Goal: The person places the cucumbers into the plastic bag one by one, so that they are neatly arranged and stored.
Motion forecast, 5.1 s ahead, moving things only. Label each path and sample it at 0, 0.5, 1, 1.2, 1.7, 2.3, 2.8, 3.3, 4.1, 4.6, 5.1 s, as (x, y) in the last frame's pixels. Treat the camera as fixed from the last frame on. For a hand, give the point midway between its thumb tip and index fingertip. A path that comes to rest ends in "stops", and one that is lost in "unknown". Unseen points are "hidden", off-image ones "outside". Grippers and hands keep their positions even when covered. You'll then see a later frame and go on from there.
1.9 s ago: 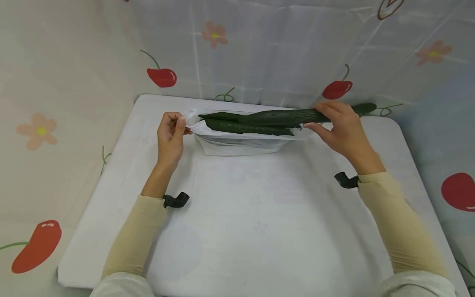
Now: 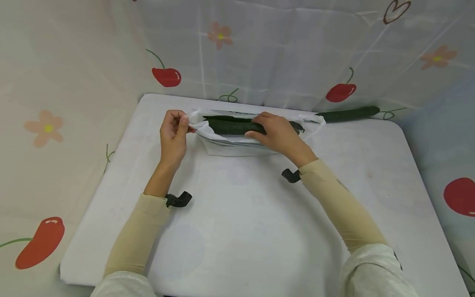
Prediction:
dark green cucumber: (251, 128) (250, 131) (251, 135) (251, 136) (260, 141) stops
right hand: (252, 129) (254, 133) (256, 138) (255, 138) (281, 126) (332, 120) (349, 123) (354, 117) (347, 116) stops

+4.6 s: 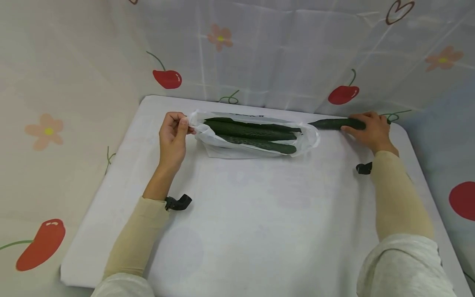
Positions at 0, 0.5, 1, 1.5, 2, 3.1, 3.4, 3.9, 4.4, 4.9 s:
dark green cucumber: (349, 125) (350, 124) (350, 124) (352, 124) (350, 125) (348, 129) (348, 130) (342, 129) (329, 130) (312, 131)
right hand: (349, 122) (351, 121) (350, 121) (352, 122) (352, 123) (352, 130) (352, 131) (346, 131) (330, 132) (314, 133)

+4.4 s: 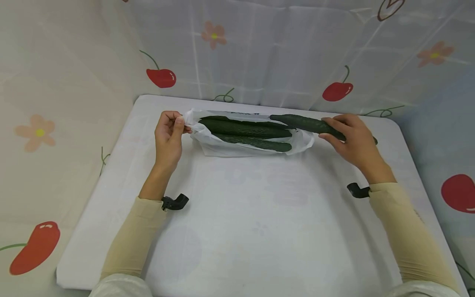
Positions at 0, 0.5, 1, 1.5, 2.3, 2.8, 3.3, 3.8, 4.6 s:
dark green cucumber: (324, 127) (307, 128) (288, 128) (261, 129) (245, 128) (247, 131) (248, 132) (248, 132) (242, 134)
right hand: (325, 130) (309, 130) (289, 128) (262, 129) (239, 129) (245, 132) (274, 141) (299, 149) (310, 138)

